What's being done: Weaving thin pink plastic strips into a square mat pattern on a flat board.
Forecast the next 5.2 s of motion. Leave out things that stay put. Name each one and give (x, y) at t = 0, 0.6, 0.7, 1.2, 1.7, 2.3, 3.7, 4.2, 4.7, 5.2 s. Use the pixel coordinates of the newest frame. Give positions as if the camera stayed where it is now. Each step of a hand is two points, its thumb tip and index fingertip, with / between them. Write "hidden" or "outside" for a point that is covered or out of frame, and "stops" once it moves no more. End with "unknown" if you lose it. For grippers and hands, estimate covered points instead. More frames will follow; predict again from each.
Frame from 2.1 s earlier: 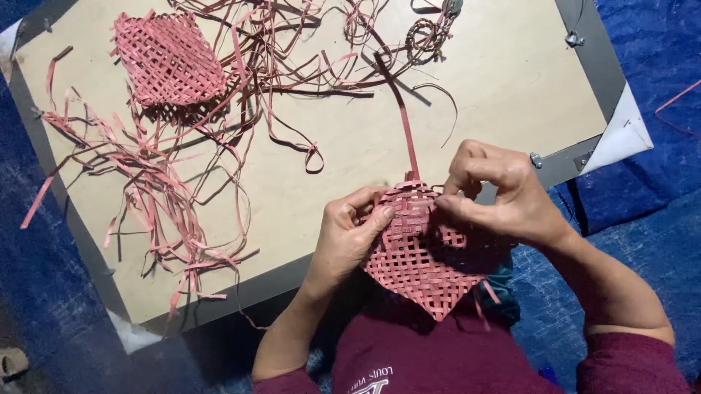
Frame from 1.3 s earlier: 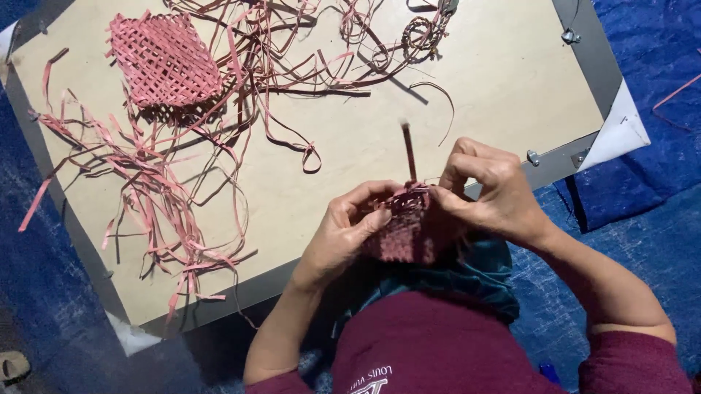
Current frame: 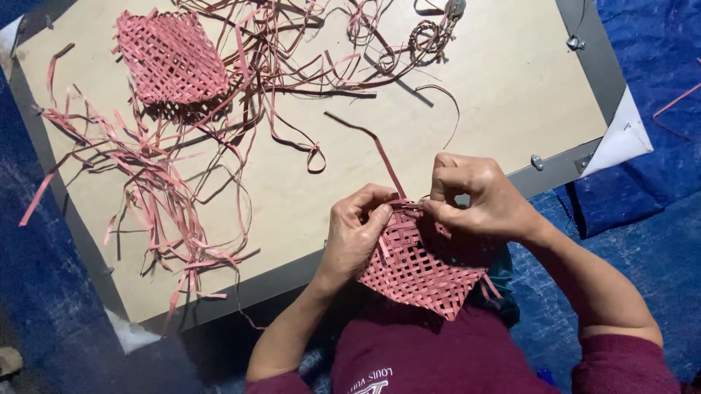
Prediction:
pink woven mat with long loose strip ends: (425, 258) (432, 264) (432, 262) (429, 270) (427, 280) (427, 285) (427, 248) (415, 237) (408, 234) (407, 232)
left hand: (393, 206)/(401, 199) (394, 210)/(402, 203) (395, 209)/(405, 202) (403, 215)/(405, 209) (404, 218)/(402, 214) (407, 212)/(406, 211) (401, 206)/(400, 199) (385, 199)/(390, 200) (360, 193)/(361, 194) (360, 194)/(361, 192)
right hand: (428, 203)/(440, 214) (426, 203)/(438, 208) (426, 204)/(439, 209) (419, 211)/(440, 213) (416, 214)/(439, 217) (404, 219)/(424, 221) (443, 179)/(420, 190) (413, 200)/(410, 190) (410, 192)/(415, 189) (419, 183)/(429, 197)

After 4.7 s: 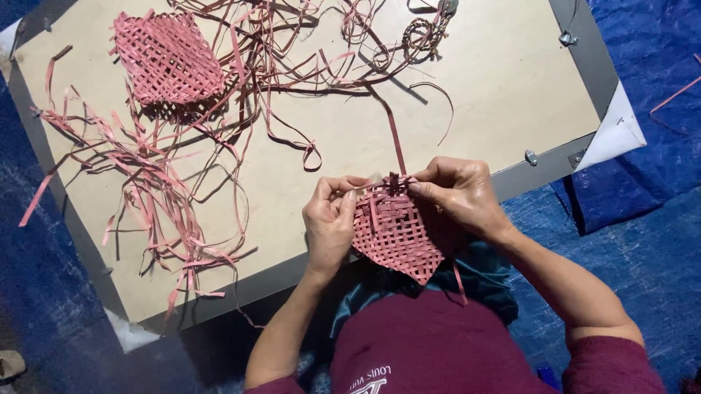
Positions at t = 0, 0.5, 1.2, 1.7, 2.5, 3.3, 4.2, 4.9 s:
left hand: (354, 190)/(356, 190) (355, 190)/(355, 189) (381, 177)/(396, 189) (376, 184)/(387, 188) (395, 184)/(397, 194) (378, 169)/(379, 180) (377, 183)/(384, 162) (352, 204)/(306, 173)
right hand: (404, 188)/(410, 185) (413, 179)/(423, 194) (408, 171)/(418, 189) (408, 171)/(414, 179) (424, 168)/(414, 165) (409, 187)/(403, 184) (404, 185)/(401, 189) (407, 188)/(408, 194)

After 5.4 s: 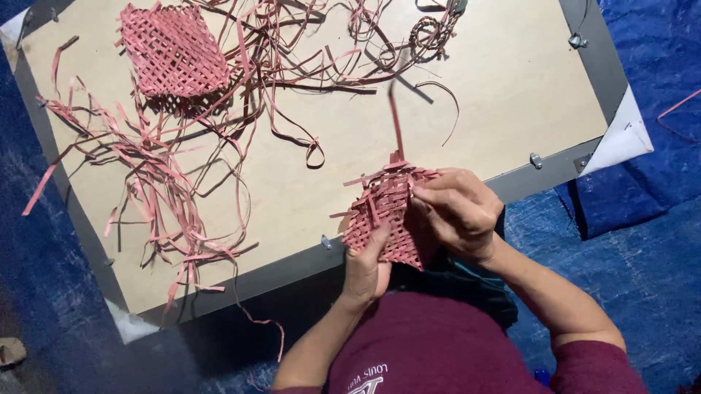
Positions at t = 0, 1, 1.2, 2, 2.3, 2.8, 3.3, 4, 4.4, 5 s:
pink woven mat with long loose strip ends: (392, 217) (380, 236) (389, 237) (380, 237) (378, 236) (371, 231) (388, 228) (401, 223) (404, 223) (406, 228)
left hand: (386, 232)/(373, 212) (353, 231)/(353, 218) (356, 231)/(359, 220) (349, 232)/(346, 215) (348, 225)/(346, 212) (335, 221)/(335, 207) (356, 227)/(357, 212) (350, 190)/(321, 153) (379, 170)/(379, 173) (383, 173)/(386, 176)
right hand: (414, 200)/(414, 196) (436, 248)/(427, 216) (448, 178)/(434, 186) (418, 224)/(411, 213) (411, 217)/(419, 211) (442, 178)/(432, 166) (439, 171)/(435, 160) (400, 178)/(409, 182) (388, 176)/(390, 171) (390, 159)/(389, 150)

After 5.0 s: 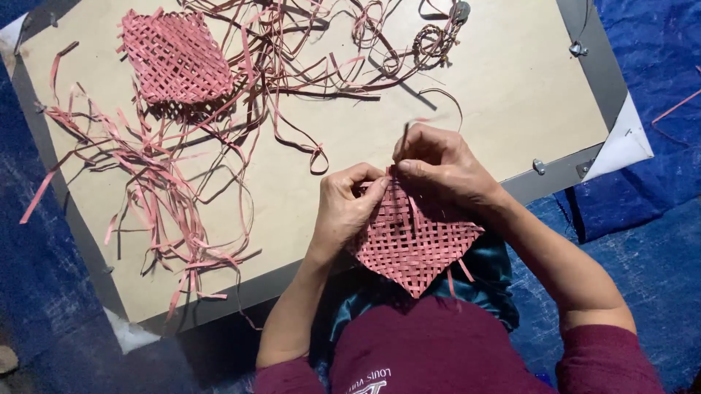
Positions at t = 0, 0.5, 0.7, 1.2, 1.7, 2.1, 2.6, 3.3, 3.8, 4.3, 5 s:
pink woven mat with long loose strip ends: (412, 234) (411, 231) (414, 230) (411, 218) (395, 196) (392, 193) (391, 184) (396, 191) (398, 193) (390, 198) (402, 207)
left hand: (387, 180)/(390, 183) (386, 178)/(389, 180) (388, 173)/(390, 173) (410, 172)/(404, 168) (361, 145)/(359, 138) (356, 150)/(352, 142) (373, 139)/(370, 135) (378, 146)/(376, 140) (376, 152)/(378, 145) (381, 148)/(386, 140) (387, 151)/(388, 140)
right hand: (395, 166)/(394, 157) (393, 162)/(397, 156) (392, 153)/(399, 148) (389, 147)/(386, 138) (653, 383)/outside (494, 328)/(469, 331) (441, 180)/(440, 184) (396, 176)/(392, 172) (407, 171)/(400, 170) (404, 188)/(397, 180) (388, 165)/(391, 170)

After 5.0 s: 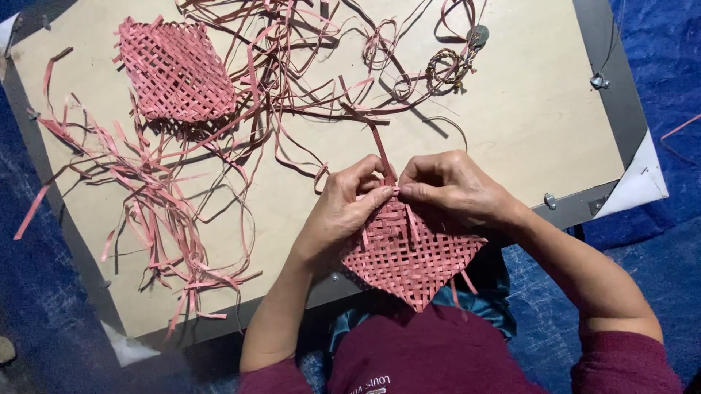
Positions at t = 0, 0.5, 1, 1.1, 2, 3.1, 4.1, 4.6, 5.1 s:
pink woven mat with long loose strip ends: (411, 247) (396, 260) (401, 221) (392, 207) (365, 201) (397, 185) (399, 179) (394, 189) (393, 193)
left hand: (398, 189)/(399, 179) (391, 196)/(397, 188) (284, 159)/(332, 130) (275, 203)/(321, 148) (373, 248)/(349, 223) (401, 272)/(397, 226) (403, 228)/(396, 211) (391, 228)/(391, 224) (396, 232)/(392, 225)
right hand: (398, 202)/(400, 205) (404, 233)/(399, 232) (414, 175)/(411, 183) (412, 165)/(408, 171) (403, 230)/(398, 225) (411, 225)/(409, 224) (418, 224)/(417, 225) (419, 236)/(425, 242) (420, 232)/(425, 240)

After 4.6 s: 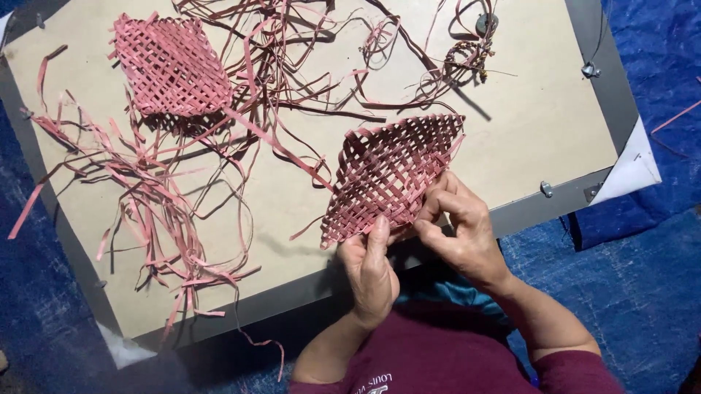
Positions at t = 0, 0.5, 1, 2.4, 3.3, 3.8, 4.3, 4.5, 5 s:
pink woven mat with long loose strip ends: (390, 177) (388, 181) (393, 190) (396, 162) (351, 167) (418, 242) (404, 222) (410, 226) (423, 248)
left hand: (387, 217)/(388, 213) (392, 221)/(388, 214) (396, 218)/(394, 207) (391, 221)/(393, 230) (365, 212)/(364, 200) (419, 238)/(424, 212) (364, 199)/(366, 192) (373, 202)/(368, 199) (387, 212)/(381, 202)
right hand: (415, 223)/(422, 229) (416, 219)/(421, 227) (413, 214)/(418, 222) (410, 207)/(408, 206) (442, 185)/(442, 151) (439, 196)/(444, 197) (442, 152)/(437, 154) (402, 187)/(400, 195) (398, 194)/(422, 218)

